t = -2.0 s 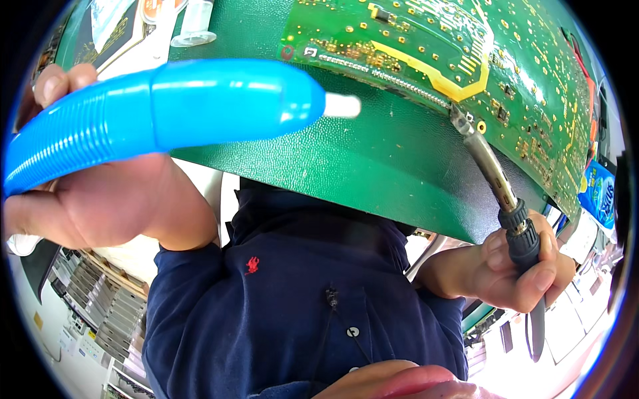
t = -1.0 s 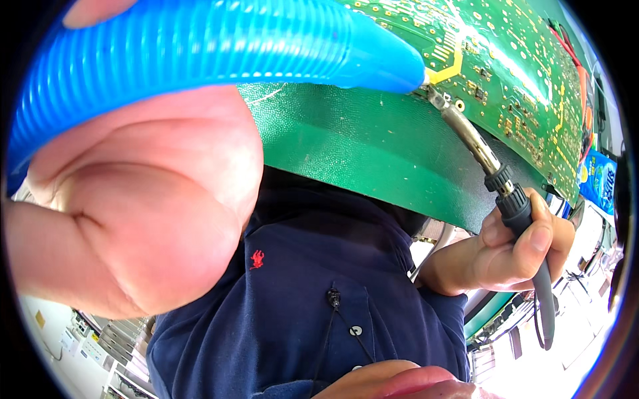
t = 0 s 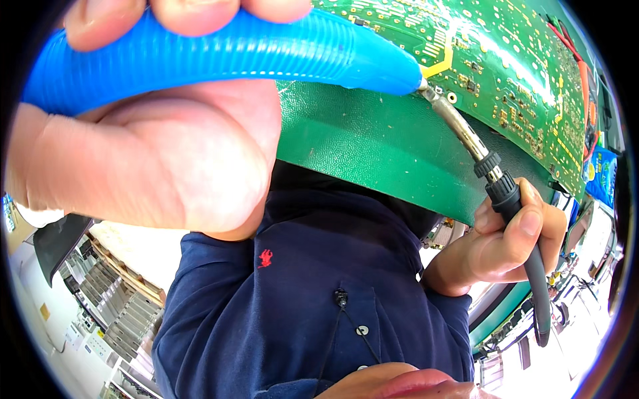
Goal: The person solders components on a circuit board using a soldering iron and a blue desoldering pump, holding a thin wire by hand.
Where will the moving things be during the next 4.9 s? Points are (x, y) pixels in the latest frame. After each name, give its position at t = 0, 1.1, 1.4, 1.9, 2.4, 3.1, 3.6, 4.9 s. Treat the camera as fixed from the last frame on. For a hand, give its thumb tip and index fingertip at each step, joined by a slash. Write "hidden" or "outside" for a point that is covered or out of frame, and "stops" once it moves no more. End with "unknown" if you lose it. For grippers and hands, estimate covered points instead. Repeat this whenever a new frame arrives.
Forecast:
blue desoldering pump: (190, 50) (226, 38) (239, 30) (246, 28) (205, 42) (228, 36) (286, 88) (272, 19)
soldering iron with black handle: (503, 193) (427, 77) (408, 64) (397, 61) (410, 54) (390, 17) (325, 76) (443, 52)
large green circuit board: (479, 60) (479, 60) (479, 60) (479, 60) (479, 60) (479, 60) (479, 60) (376, 2)
right hand: (540, 211)/(523, 184) (451, 90)/(424, 80) (428, 81)/(409, 57) (412, 79)/(403, 50) (423, 88)/(429, 45) (430, 58)/(392, 15) (345, 130)/(320, 64) (417, 58)/(431, 45)

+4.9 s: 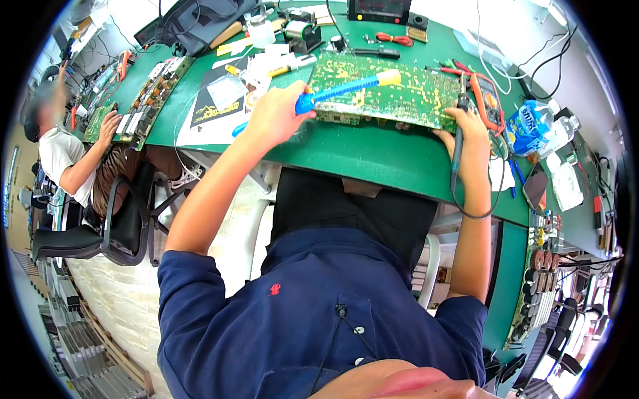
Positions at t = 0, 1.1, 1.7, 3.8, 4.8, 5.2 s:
blue desoldering pump: (305, 104) (318, 114) (283, 117) (213, 90) (275, 117) (289, 89)
soldering iron with black handle: (461, 118) (545, 92) (571, 52) hidden (446, 78) (445, 78)
large green circuit board: (387, 95) (374, 83) stops
left hand: (312, 113)/(303, 96) (323, 119)/(317, 103) (291, 120)/(279, 107) (181, 62)/(209, 59) (272, 107)/(286, 90) (282, 82)/(293, 68)
right hand: (441, 132)/(450, 114) (539, 69)/(529, 61) unknown

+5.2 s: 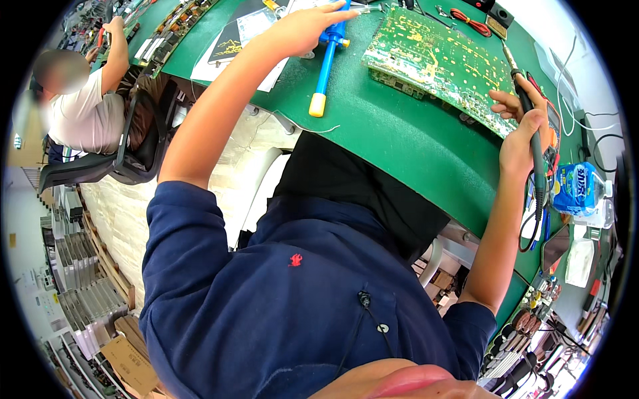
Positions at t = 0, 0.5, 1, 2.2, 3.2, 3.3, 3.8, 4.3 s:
soldering iron with black handle: (524, 100) (523, 96) (517, 97) (475, 112) (472, 117) (472, 116) (468, 113) (466, 111)
left hand: (327, 29)/(345, 16) (315, 141)/(326, 126) (284, 45)/(291, 34) unknown
right hand: (545, 113)/(516, 77) (558, 129)/(522, 78) (566, 144)/(521, 84) (517, 117)/(487, 99) (500, 115)/(486, 109) (497, 114)/(488, 105) (496, 108)/(484, 100) (496, 106)/(482, 100)

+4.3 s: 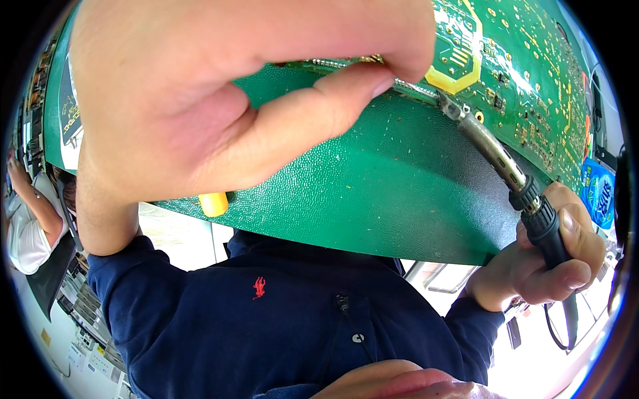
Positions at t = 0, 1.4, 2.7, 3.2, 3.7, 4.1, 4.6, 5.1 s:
blue desoldering pump: (214, 202) (214, 202) (214, 202) (200, 1) (115, 102) (93, 374) (54, 218) (59, 175)
soldering iron with black handle: (539, 219) (539, 217) (553, 218) (553, 217) (552, 220) (552, 222) (550, 233) (550, 234)
right hand: (579, 289)/(571, 216) (583, 277)/(567, 210) (584, 209)/(555, 217) (585, 213)/(554, 215) (586, 221)/(553, 217) (591, 224)/(557, 224) (592, 252)/(564, 230) (594, 265)/(565, 236)

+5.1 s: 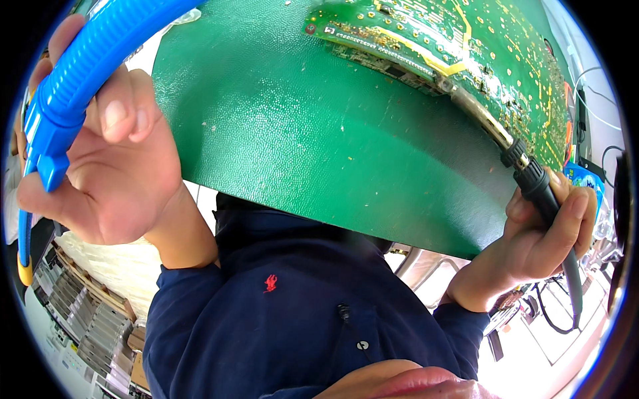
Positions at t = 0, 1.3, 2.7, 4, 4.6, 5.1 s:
blue desoldering pump: (68, 90) (71, 69) (112, 40) (118, 27) (134, 38) (77, 62)
soldering iron with black handle: (533, 182) (525, 181) (523, 173) (524, 172) (523, 169) (562, 181)
right hand: (585, 199)/(549, 184) (574, 196)/(540, 189) (564, 180)/(535, 184) (564, 173)/(536, 185) (561, 171)/(535, 181) (598, 227)/(573, 174)

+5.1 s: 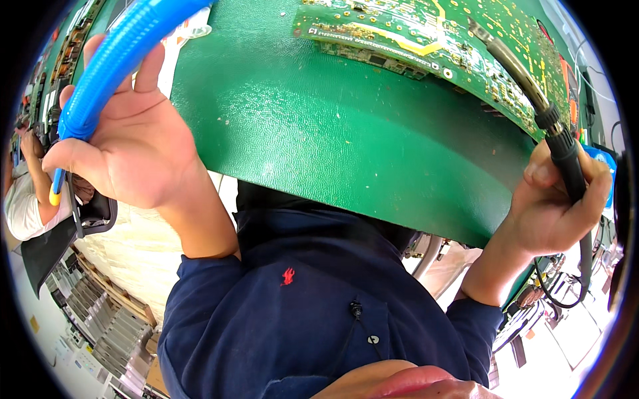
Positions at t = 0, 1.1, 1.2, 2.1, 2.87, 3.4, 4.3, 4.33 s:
blue desoldering pump: (105, 70) hidden hidden (376, 93) (387, 103) outside outside outside
soldering iron with black handle: (561, 145) (585, 128) (586, 135) (565, 117) (591, 130) (591, 128) (577, 103) (575, 98)
long thin solder wire: hidden hidden hidden (57, 165) (57, 165) (53, 168) (47, 173) (47, 173)
right hand: (608, 189)/(570, 136) (611, 197)/(579, 90) (612, 188)/(585, 94) (619, 196)/(546, 68) unknown

